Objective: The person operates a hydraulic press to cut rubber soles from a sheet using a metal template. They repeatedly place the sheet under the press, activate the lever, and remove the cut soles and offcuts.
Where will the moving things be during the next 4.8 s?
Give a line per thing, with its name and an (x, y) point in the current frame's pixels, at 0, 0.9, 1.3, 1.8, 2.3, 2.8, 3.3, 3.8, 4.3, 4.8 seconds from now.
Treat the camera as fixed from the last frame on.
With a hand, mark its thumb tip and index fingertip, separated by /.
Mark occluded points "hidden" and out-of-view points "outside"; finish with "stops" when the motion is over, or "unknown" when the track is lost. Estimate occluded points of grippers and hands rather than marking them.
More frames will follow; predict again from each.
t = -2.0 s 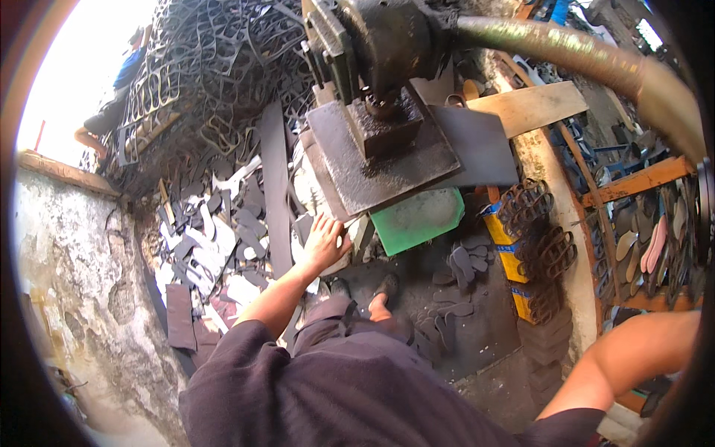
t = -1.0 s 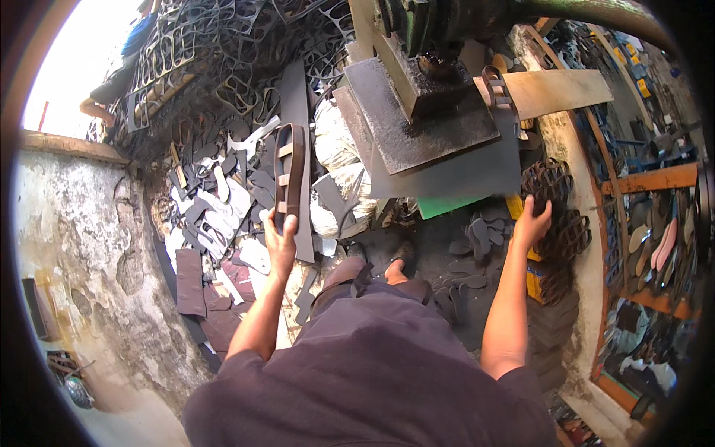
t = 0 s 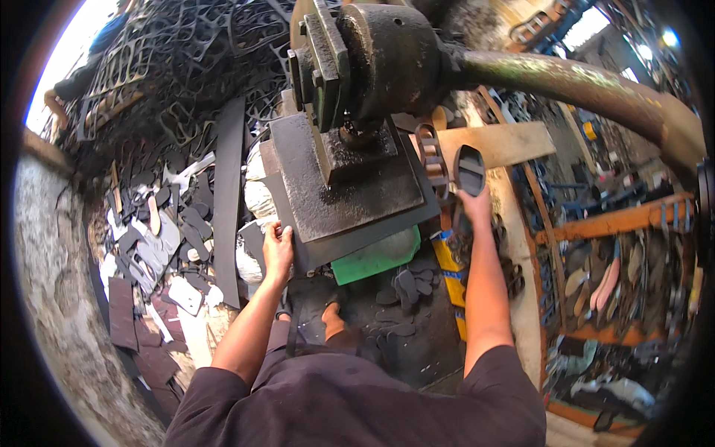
dark grey rubber sheet: (352, 232) (312, 228) (334, 237) (376, 239) (386, 232) stops
sole-shaped metal cutting die: (469, 179) (465, 160) stops
sole-shaped metal cutting die: (431, 159) (338, 240) (269, 227) (295, 227) (309, 223) stops
left hand: (292, 228)/(285, 222) (273, 245)/(277, 239) (273, 245)/(277, 240) (295, 232)/(297, 227) (296, 167)/(297, 167) stops
right hand: (459, 193)/(486, 185) (332, 296)/(354, 271) (276, 264)/(294, 254) (319, 283)/(346, 252) (332, 273)/(356, 247) (332, 272)/(355, 247) stops

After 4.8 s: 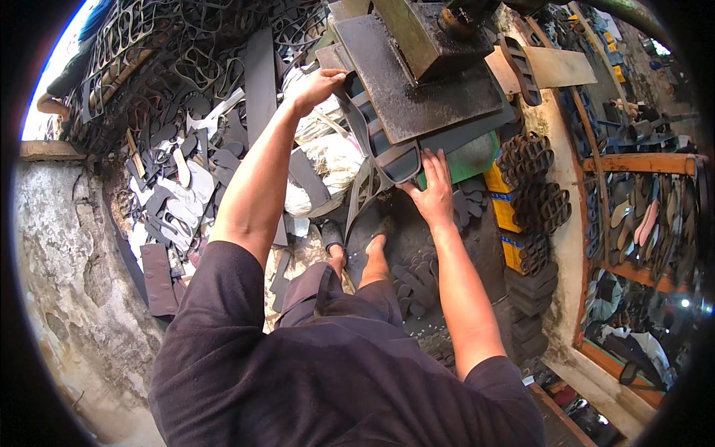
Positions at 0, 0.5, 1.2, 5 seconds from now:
dark grey rubber sheet: (447, 140) (453, 134) (464, 135) (522, 63)
left hand: (345, 75)/(351, 77) (333, 157)/(330, 151) (344, 229)/(342, 218) (455, 120)/(418, 102)
right hand: (400, 184)/(422, 154) (418, 176)/(427, 151) (417, 168)/(430, 147) unknown

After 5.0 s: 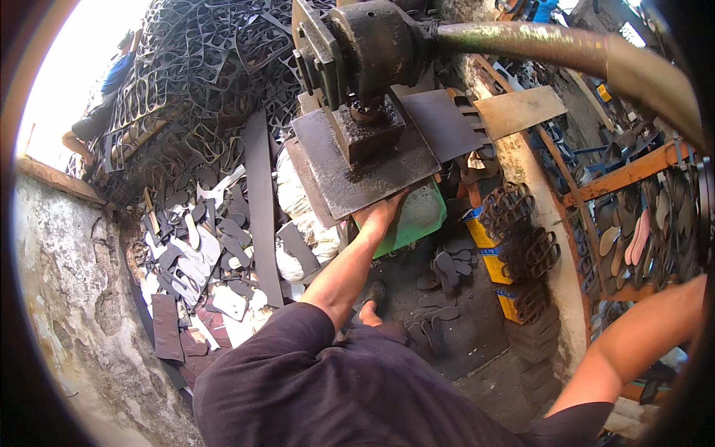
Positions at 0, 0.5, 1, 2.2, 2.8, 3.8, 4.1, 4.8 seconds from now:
dark grey rubber sheet: (438, 125) (426, 188) (408, 215) hidden (396, 223) (409, 248) (379, 238) (382, 232)
sole-shaped metal cutting die: (471, 121) (471, 121) (471, 121) (471, 121) (471, 121) (471, 121) (471, 121) (455, 129)
sole-shaped metal cutting die: hidden hidden (327, 212) (180, 329) (295, 278) (481, 222) (454, 149) (461, 132)
left hand: (403, 189)/(372, 177) (371, 221)/(340, 212) (365, 222)/(314, 209) (181, 350)/(187, 326) (268, 306)/(271, 257) (372, 257)/(340, 234) (347, 265)/(340, 266) (330, 248)/(326, 249)

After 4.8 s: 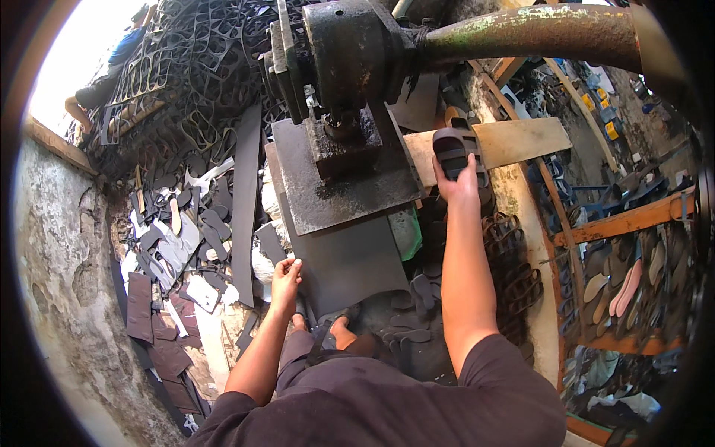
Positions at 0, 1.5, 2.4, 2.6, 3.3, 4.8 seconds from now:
dark grey rubber sheet: (349, 257) (314, 250) (345, 247) (347, 242) (380, 237) (420, 145)
sole-shaped metal cutting die: (451, 154) (298, 229) (316, 222) (316, 223) (356, 227) hidden
long metal press lever: (587, 34) (587, 34) (587, 34) (587, 34) (587, 34) (472, 215)
left hand: (299, 260)/(296, 260) (278, 237)/(284, 235) (295, 225)/(288, 207) (296, 227)/(289, 209) (275, 236)/(269, 219) (432, 328)/(453, 302)
right hand: (474, 153)/(454, 149) (287, 268)/(300, 257) (323, 277)/(342, 251) (324, 278)/(341, 250) (351, 268)/(378, 234) (463, 311)/(504, 312)

